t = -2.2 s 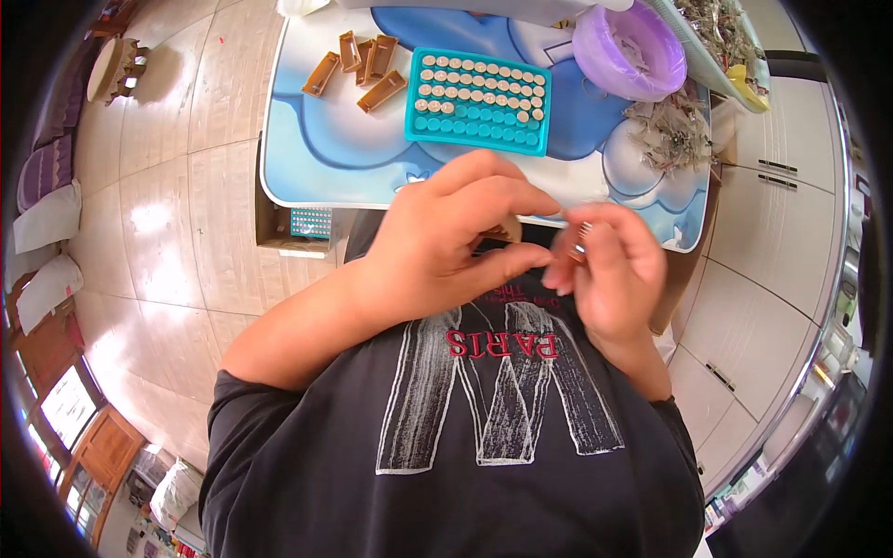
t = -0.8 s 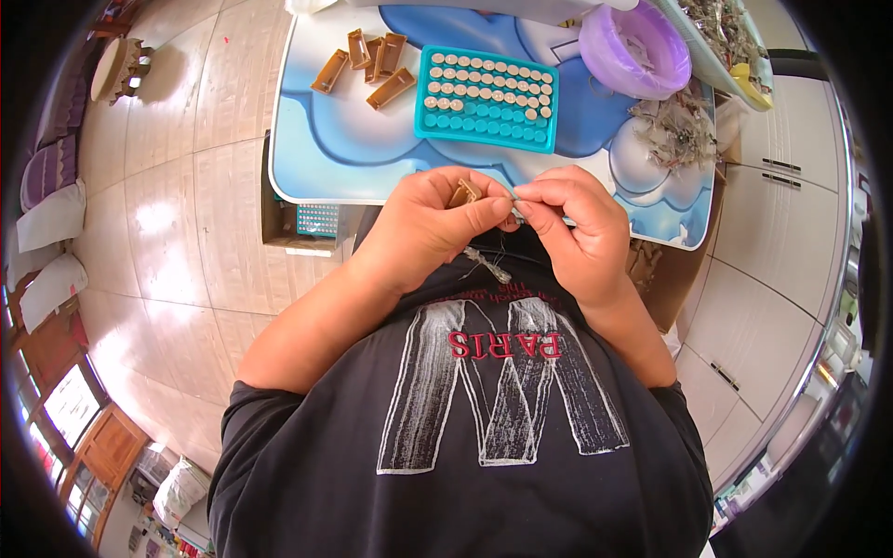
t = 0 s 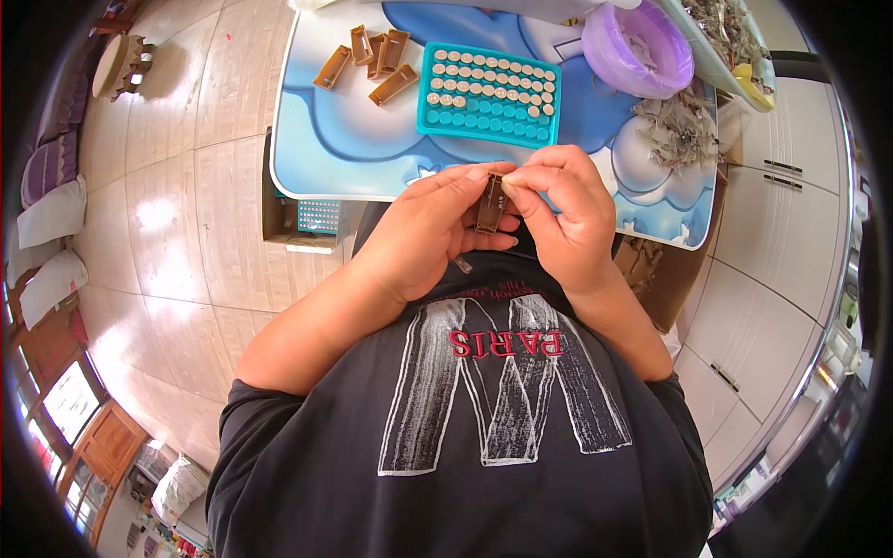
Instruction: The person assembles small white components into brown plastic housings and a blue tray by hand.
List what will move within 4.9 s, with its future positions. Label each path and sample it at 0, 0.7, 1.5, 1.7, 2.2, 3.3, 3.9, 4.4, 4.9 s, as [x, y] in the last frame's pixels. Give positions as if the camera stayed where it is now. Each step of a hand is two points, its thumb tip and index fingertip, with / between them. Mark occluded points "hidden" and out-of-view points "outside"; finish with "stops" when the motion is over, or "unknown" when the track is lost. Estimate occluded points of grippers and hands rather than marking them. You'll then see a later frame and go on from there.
brown plastic housing base: [490, 204] [491, 202] [486, 211] [474, 188] [472, 171] [472, 169] [466, 166] [454, 175] [463, 170]
small circuit board with bundled wire: [497, 193] [498, 193] [491, 199] [477, 175] [469, 160] [469, 158] [466, 158] [456, 166] [464, 159]
silver button cell: [533, 112] [533, 112] [533, 112] [533, 112] [533, 112] [533, 112] [533, 112] [529, 110] [486, 147]
left hand: [477, 169]/[513, 173] [477, 168]/[519, 171] [483, 175]/[510, 179] [469, 158]/[493, 162] [448, 141]/[473, 133] [446, 139]/[473, 131] [445, 144]/[470, 136] [438, 148]/[463, 139] [448, 143]/[471, 140]
right hand: [512, 188]/[519, 181] [514, 183]/[524, 179] [506, 189]/[511, 180] [496, 205]/[516, 184] [494, 213]/[512, 195] [489, 218]/[491, 174] [470, 219]/[470, 185] [534, 136]/[536, 111] [505, 147]/[513, 139]

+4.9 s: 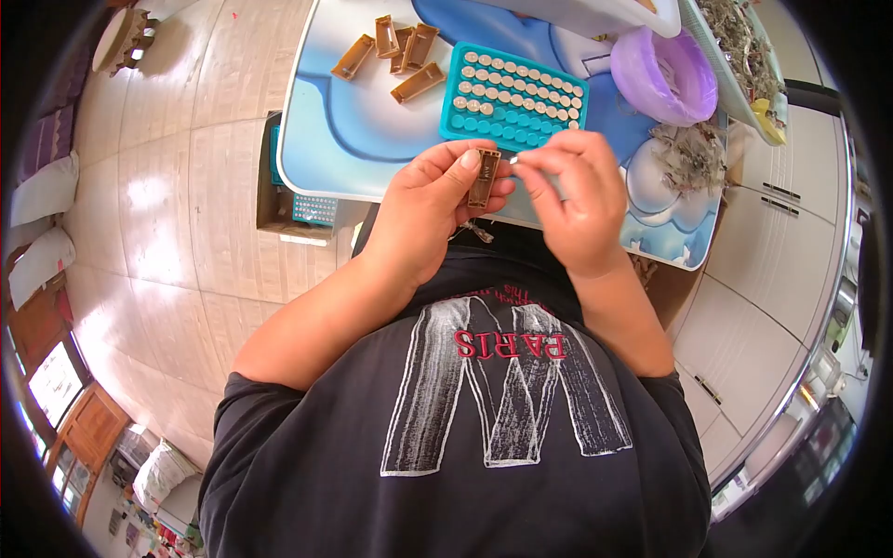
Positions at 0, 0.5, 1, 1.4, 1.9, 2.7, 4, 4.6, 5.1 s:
brown plastic housing base: [483, 179] [485, 178] [486, 178] [482, 179] [479, 178] [440, 176] [489, 189] [498, 182] [523, 196]
brown plastic housing cover: [417, 84] [417, 84] [417, 84] [417, 84] [417, 84] [417, 84] [517, 183] [502, 176] [529, 193]
silver button cell: [513, 160] [492, 162] [492, 166] [486, 167] [483, 166] hidden [494, 184] hidden hidden
silver button cell: [573, 126] [574, 122] [513, 158] [488, 160] [485, 160] hidden [498, 175] hidden hidden
silver button cell: [487, 109] [487, 109] [487, 109] [487, 109] [487, 149] hidden [499, 166] hidden hidden
left hand: [471, 149]/[493, 148] [477, 150]/[495, 146] [476, 151]/[495, 150] [471, 148]/[495, 152] [465, 147]/[489, 148] [437, 146]/[454, 146] [478, 165]/[512, 151] [494, 167]/[516, 144] [521, 213]/[511, 170]
right hand: [529, 160]/[539, 153] [566, 138]/[577, 128] [521, 164]/[536, 158] [509, 133]/[513, 114] [500, 156]/[511, 148] [448, 104]/[466, 77] [507, 218]/[534, 147] [495, 216]/[517, 144] [547, 198]/[543, 169]

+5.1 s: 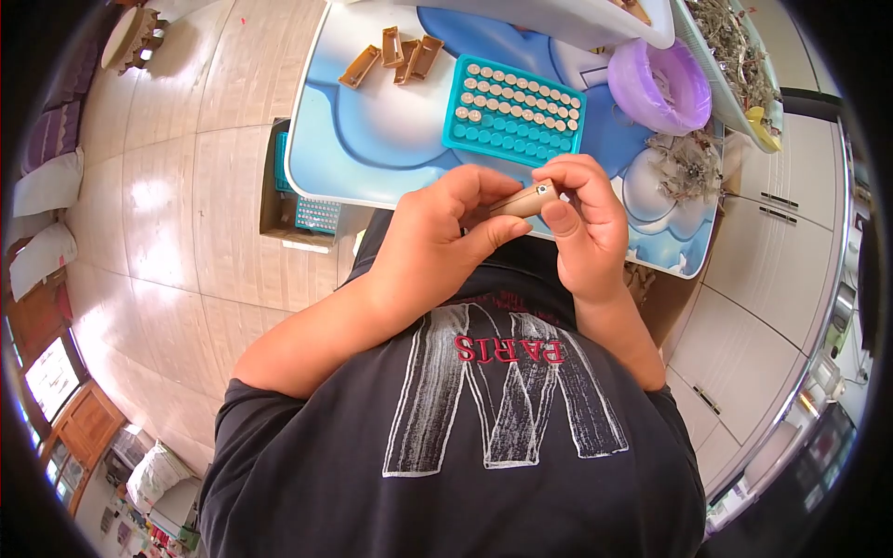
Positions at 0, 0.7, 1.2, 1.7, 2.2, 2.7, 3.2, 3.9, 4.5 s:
brown plastic housing cover: [525, 201] [516, 213] [506, 198] [509, 202] [510, 212] [514, 202] [519, 204] [523, 209] [527, 210]
small clear plastic tab: hidden hidden hidden [694, 72] [626, 147] [537, 189] [529, 190] [539, 197] [534, 197]
left hand: [517, 220]/[508, 179] [520, 190]/[534, 192] [505, 181]/[519, 180] [506, 178]/[526, 179] [508, 181]/[526, 185] [504, 170]/[534, 179] [511, 169]/[540, 184] [516, 172]/[541, 192] [520, 178]/[537, 202]
right hand: [542, 205]/[538, 178] [689, 79]/[686, 73] [657, 74]/[643, 58] [693, 78]/[690, 71] [641, 144]/[623, 141] [551, 197]/[554, 186] [539, 199]/[542, 184] [548, 198]/[556, 193] [542, 194]/[551, 193]

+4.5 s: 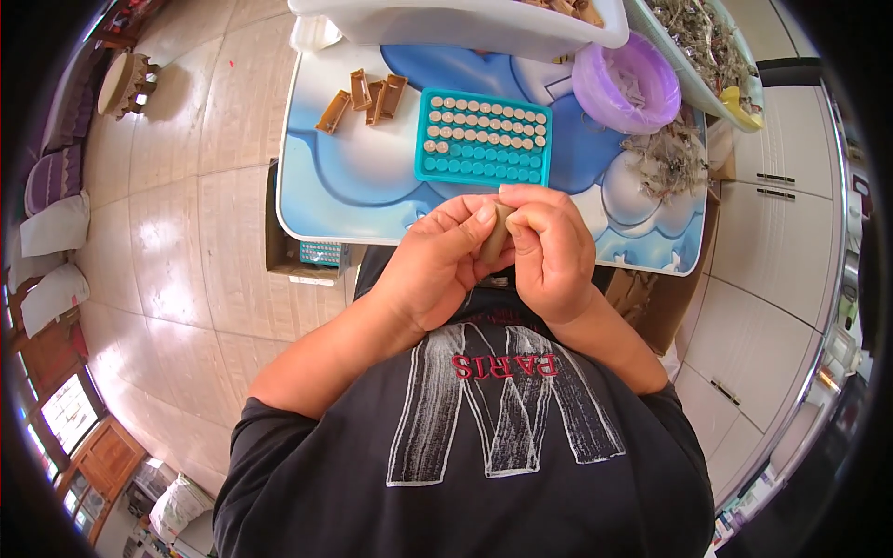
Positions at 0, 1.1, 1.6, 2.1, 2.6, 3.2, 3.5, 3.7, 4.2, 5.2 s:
brown plastic housing base: [495, 234] [691, 300] hidden hidden hidden hidden hidden hidden hidden hidden
brown plastic housing cover: [497, 233] [691, 300] hidden hidden hidden hidden hidden hidden hidden hidden
handful of brown plastic housings: hidden hidden hidden outside outside outside [226, 71] [257, 141] [363, 77] [371, 102]
small circuit board with bundled wire: hidden hidden hidden [646, 163] [725, 186] [719, 202] [717, 213] [719, 214] [706, 217] [582, 243]
left hand: [489, 203]/[507, 224] outside outside outside outside outside [185, 60]/[227, 37] [229, 114]/[256, 111] [345, 46]/[362, 56] [364, 152]/[382, 101]
right hand: [513, 215]/[520, 213] [703, 283]/[703, 286] [699, 260]/[704, 256] [637, 177]/[643, 163] [743, 182]/[739, 167] [727, 204]/[728, 190] [726, 212]/[726, 197] [727, 215]/[727, 198] [712, 220]/[714, 204] [586, 251]/[591, 238]

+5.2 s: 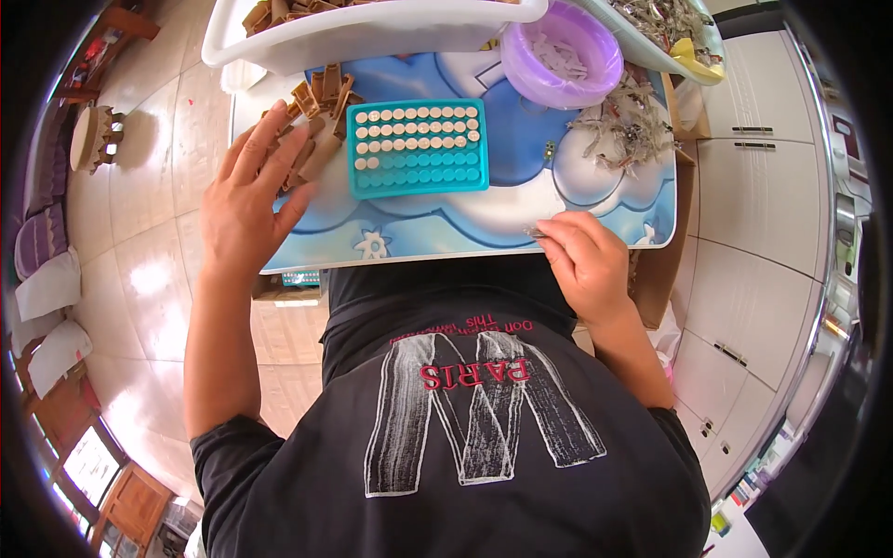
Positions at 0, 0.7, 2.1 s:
small circuit board with bundled wire: [539, 233] [438, 203] [429, 262]
left hand: [302, 181]/[307, 129] [432, 206]/[456, 200] [330, 212]/[319, 191]
right hand: [545, 240]/[547, 226] [465, 315]/[449, 303] [434, 242]/[440, 237]

